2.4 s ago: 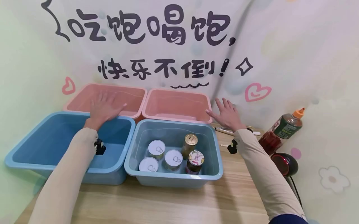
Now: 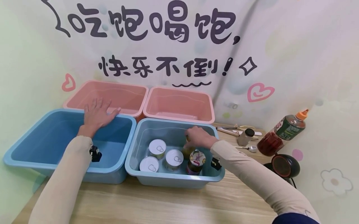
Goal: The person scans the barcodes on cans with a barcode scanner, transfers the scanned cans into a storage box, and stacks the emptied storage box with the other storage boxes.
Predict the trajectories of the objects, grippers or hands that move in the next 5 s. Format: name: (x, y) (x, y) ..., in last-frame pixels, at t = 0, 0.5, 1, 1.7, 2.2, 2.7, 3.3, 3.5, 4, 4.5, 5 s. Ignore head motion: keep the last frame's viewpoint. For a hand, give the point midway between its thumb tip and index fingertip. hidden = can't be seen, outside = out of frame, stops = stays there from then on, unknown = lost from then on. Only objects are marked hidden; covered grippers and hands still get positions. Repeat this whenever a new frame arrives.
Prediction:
clear can of yellow drink with gold lid: (189, 147) (189, 147) (190, 144) (199, 134) (208, 129) (215, 124) (232, 126) (238, 130) (253, 144) (264, 155) (268, 160)
right hand: (185, 145) (186, 144) (189, 139) (198, 126) (208, 121) (218, 117) (237, 118) (244, 120) (259, 135) (272, 147) (277, 151)

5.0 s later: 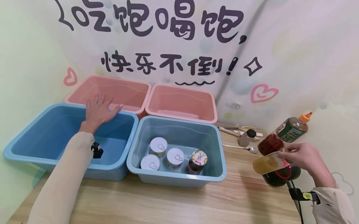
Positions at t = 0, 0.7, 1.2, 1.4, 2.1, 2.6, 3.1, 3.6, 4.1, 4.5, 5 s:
clear can of yellow drink with gold lid: (271, 162) (272, 161) (272, 162) (272, 161) (272, 162) (273, 163) (273, 163) (272, 164) (273, 165) (272, 156) (255, 133)
right hand: (280, 153) (280, 155) (282, 157) (282, 158) (282, 156) (283, 156) (284, 155) (281, 158) (282, 159) (277, 148) (256, 122)

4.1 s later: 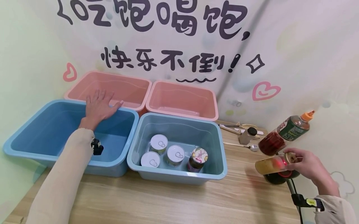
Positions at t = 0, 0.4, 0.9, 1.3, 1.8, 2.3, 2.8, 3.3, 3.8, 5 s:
clear can of yellow drink with gold lid: (274, 164) (273, 155) (256, 132) (235, 113) (209, 97) (186, 89) (166, 82) (145, 81) (137, 87) (137, 96)
right hand: (283, 158) (278, 147) (258, 121) (236, 102) (208, 87) (184, 78) (165, 72) (143, 74) (134, 83) (134, 94)

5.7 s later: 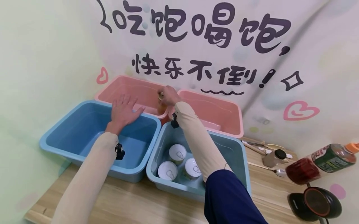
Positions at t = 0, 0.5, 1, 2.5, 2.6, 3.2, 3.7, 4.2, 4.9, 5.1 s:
right hand: (158, 100) (157, 101) (158, 99) (157, 102) (158, 102) (157, 104) (158, 103) (158, 102) (154, 93) (158, 93)

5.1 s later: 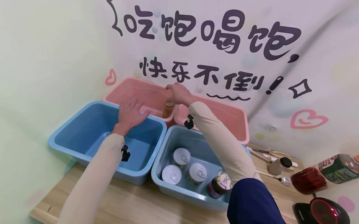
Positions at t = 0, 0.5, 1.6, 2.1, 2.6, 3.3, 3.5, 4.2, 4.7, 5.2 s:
jar with pink label and patterned lid: (220, 185) (220, 185) (220, 185) (220, 185) (220, 185) (220, 185) (221, 184) (230, 174) (243, 162) (261, 155)
right hand: (165, 96) (179, 100) (215, 153) (217, 175) (218, 183) (219, 181) (220, 180) (231, 169) (244, 158) (265, 152)

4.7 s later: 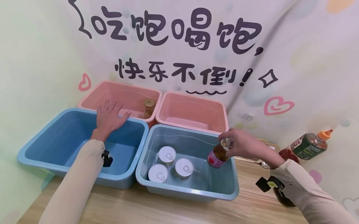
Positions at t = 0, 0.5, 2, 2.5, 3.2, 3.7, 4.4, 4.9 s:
jar with pink label and patterned lid: (220, 153) (236, 145) (282, 168) (285, 176) stops
right hand: (221, 149) (239, 141) (290, 166) (294, 171) (292, 171) (290, 168) (292, 173) (290, 172)

